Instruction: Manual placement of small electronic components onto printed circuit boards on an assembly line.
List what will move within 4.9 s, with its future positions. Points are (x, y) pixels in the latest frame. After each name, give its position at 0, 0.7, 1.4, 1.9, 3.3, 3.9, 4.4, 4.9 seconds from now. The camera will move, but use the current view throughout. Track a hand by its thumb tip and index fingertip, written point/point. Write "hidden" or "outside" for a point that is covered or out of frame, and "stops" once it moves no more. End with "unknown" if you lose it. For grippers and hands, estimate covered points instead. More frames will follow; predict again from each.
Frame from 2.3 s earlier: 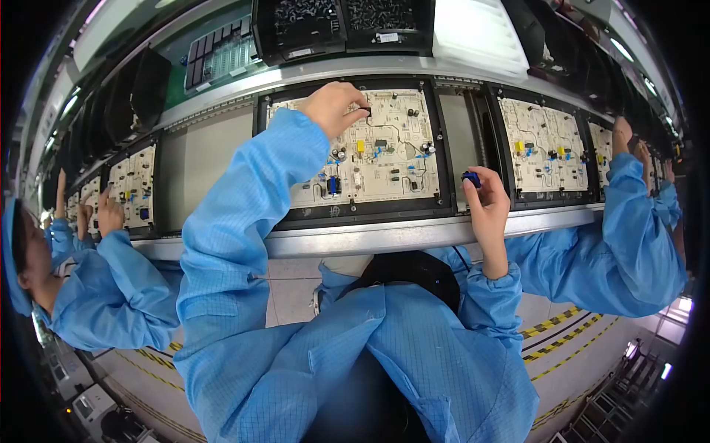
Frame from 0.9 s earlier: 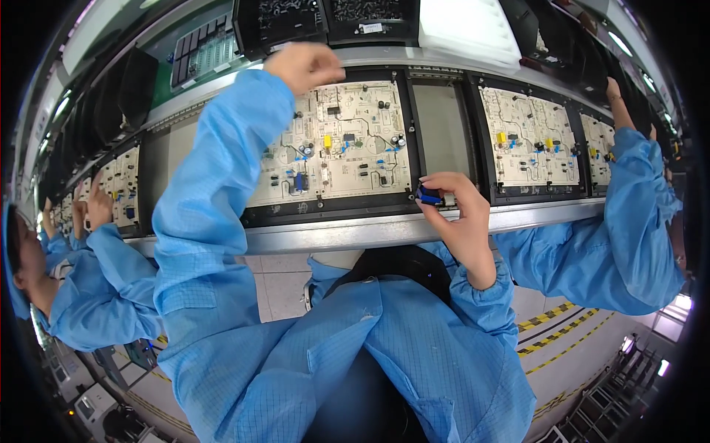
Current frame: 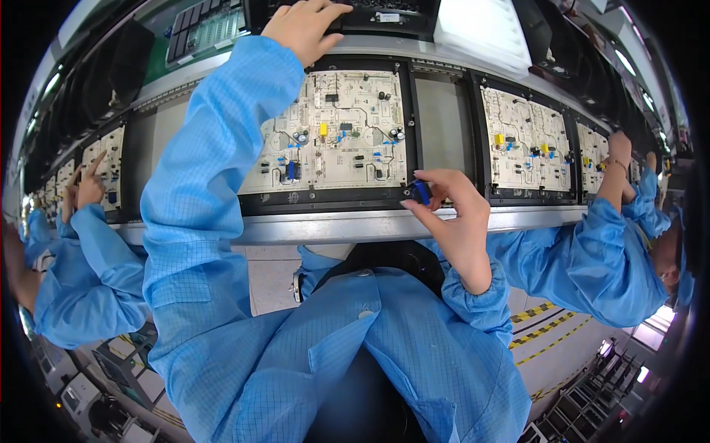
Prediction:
small blue transformer: (423, 192) (388, 169) (379, 169) (385, 164) (393, 166) stops
black plastic bin of capacitors: (277, 11) (277, 11) (277, 11) (277, 11) (277, 11) (277, 11) outside hidden
left hand: (341, 36)/(350, 6) (277, 72)/(274, 49) (277, 75)/(273, 52) (323, 38)/(325, 24) (267, 131)/(268, 118) (369, 20)/(364, 5) outside unknown
right hand: (413, 203)/(422, 180) (406, 172)/(406, 141) (404, 173)/(392, 140) (402, 175)/(392, 147) (432, 9)/(430, 6) outside outside unknown

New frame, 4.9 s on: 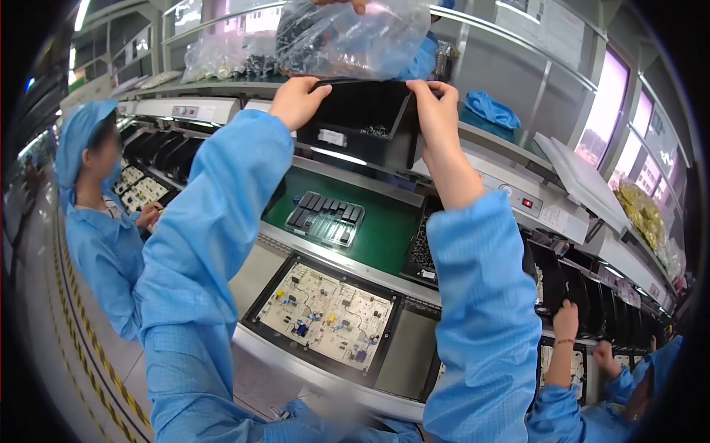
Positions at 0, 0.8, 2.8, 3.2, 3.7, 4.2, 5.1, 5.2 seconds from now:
black plastic bin of capacitors: (357, 120) (351, 137) (362, 160) hidden hidden hidden hidden hidden
tiny black capacitor: hidden hidden hidden (475, 278) (512, 337) (500, 332) (510, 336) (508, 335)
left hand: (328, 88)/(324, 88) (315, 101)/(308, 101) (343, 121)/(330, 121) (352, 111)/(337, 109) (318, 180)/(310, 173) (264, 232)/(260, 228) (292, 252)/(289, 251) (285, 249)/(283, 248)
right hand: (409, 84)/(425, 87) (381, 102)/(385, 99) (456, 264)/(457, 264) (477, 278)/(479, 275) (514, 339)/(515, 336) (504, 334)/(505, 331) (512, 339)/(512, 335) (511, 338)/(512, 333)

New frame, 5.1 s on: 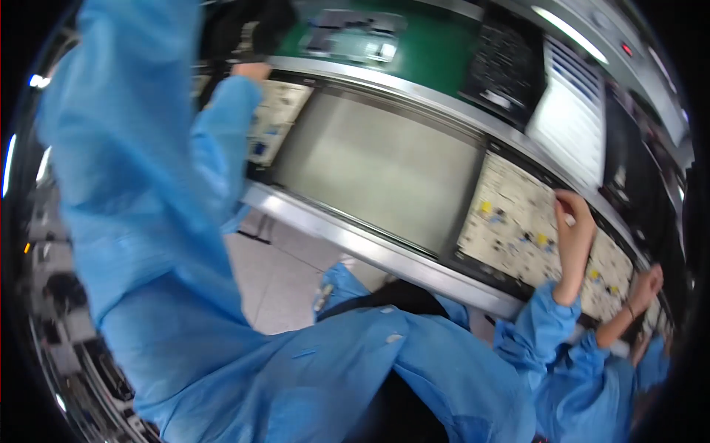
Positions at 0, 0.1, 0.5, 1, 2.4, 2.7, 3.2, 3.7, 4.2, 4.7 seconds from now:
black plastic bin of capacitors: hidden hidden hidden hidden outside (379, 13) (447, 33) (458, 51) stops
tiny black capacitor: (556, 194) (554, 190) (526, 195) (524, 196) hidden hidden hidden hidden hidden hidden
tiny black capacitor: hidden hidden hidden hidden hidden hidden hidden hidden (555, 213) (526, 253)
left hand: (258, 72)/(257, 72) (252, 72)/(251, 72) (256, 73)/(260, 68) (250, 74)/(252, 69) outside outside (397, 18)/(388, 18) (401, 32)/(397, 26) (334, 51)/(336, 48) unknown
right hand: (559, 201)/(560, 194) (558, 198)/(559, 190) (531, 197)/(529, 190) (528, 201)/(526, 194) (578, 102)/(580, 98) (554, 69)/(552, 66) (495, 72)/(494, 62) (508, 68)/(512, 67) (558, 216)/(562, 213) (529, 267)/(528, 255)

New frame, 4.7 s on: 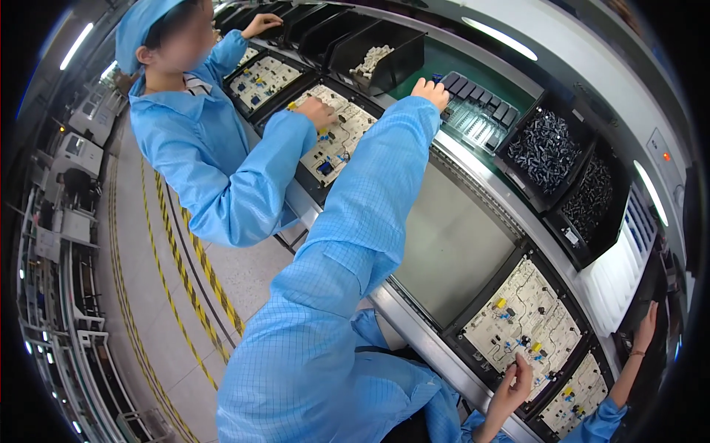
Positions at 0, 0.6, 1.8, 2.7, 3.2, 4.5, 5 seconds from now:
small blue transformer: hidden hidden hidden hidden hidden (623, 324) (508, 397)
black rectangular component: hidden hidden (434, 86) (529, 268) (516, 278) hidden (513, 277)
tiny black capacitor: (518, 356) (510, 370) (565, 357) (566, 342) hidden hidden hidden
right hand: (514, 368)/(518, 358) (507, 375)/(512, 368) (564, 362)/(569, 358) (566, 349)/(568, 342) (619, 289)/(625, 279) (619, 326)/(625, 316) (499, 398)/(514, 390)

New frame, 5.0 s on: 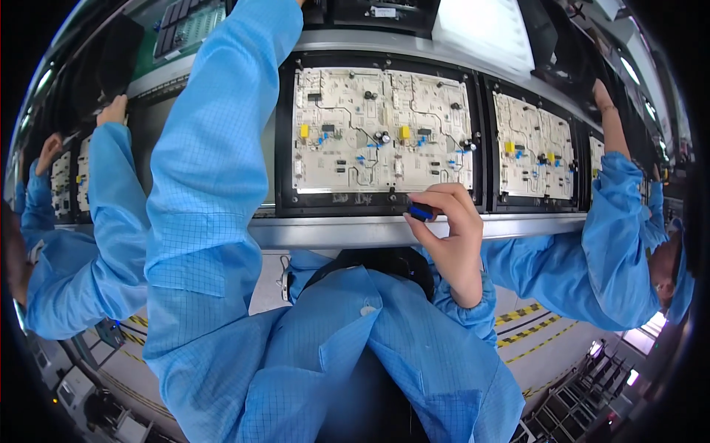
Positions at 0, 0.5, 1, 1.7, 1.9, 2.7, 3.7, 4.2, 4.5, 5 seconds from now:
small blue transformer: (420, 212) (412, 201) (375, 175) hidden hidden hidden hidden (356, 179) stops
tiny black capacitor: hidden hidden hidden hidden hidden hidden hidden (499, 58) (494, 153) (488, 168)
left hand: outside outside (320, 6)/outside (372, 186)/(379, 170) (380, 181)/(377, 170) (423, 166)/(422, 155) (408, 176)/(403, 169) (349, 197)/(355, 186) (331, 190)/(333, 173) (333, 187)/(337, 175)
right hand: (413, 219)/(417, 200) (408, 211)/(412, 185) (384, 184)/(385, 153) (408, 121)/(407, 89) outside outside outside (506, 63)/(510, 51) (498, 154)/(507, 140) (490, 173)/(498, 160)

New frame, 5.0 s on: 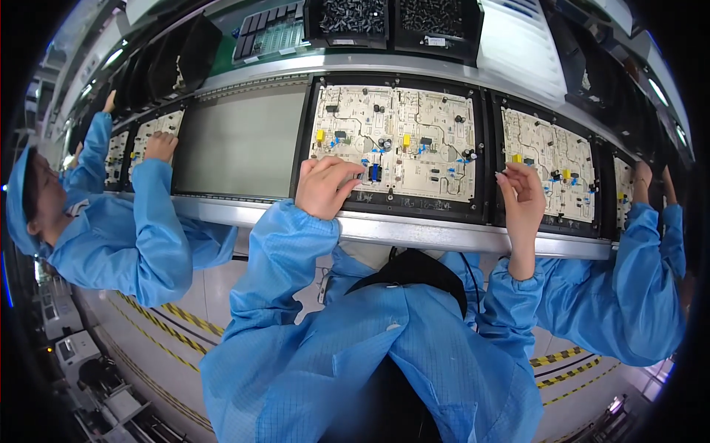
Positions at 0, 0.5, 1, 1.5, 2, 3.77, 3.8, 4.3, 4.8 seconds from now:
small blue transformer: hidden hidden hidden hidden hidden (509, 163) (505, 170) (489, 198) (489, 199)
black rectangular component: hidden hidden hidden hidden hidden (302, 16) (323, 18) (410, 116) (410, 113)
tiny black capacitor: (499, 173) (492, 139) (458, 117) (459, 122) hidden hidden hidden hidden hidden
small black cylindrical capacitor: (361, 177) (358, 178) (358, 179) hidden hidden (362, 163) (362, 163) hidden hidden
left hand: (357, 183)/(360, 172) (354, 184)/(361, 173) (356, 186)/(361, 176) (352, 147)/(353, 127) (374, 32)/(372, 25) (294, 19)/(296, 14) (313, 27)/(316, 21) (409, 115)/(411, 111) (407, 113)/(411, 107)
right hand: (501, 178)/(508, 164) (496, 145)/(499, 129) (468, 119)/(462, 104) (466, 128)/(462, 117) (480, 33)/(478, 27) (521, 160)/(512, 147) (515, 169)/(506, 155) (491, 205)/(490, 187) (490, 206)/(489, 187)

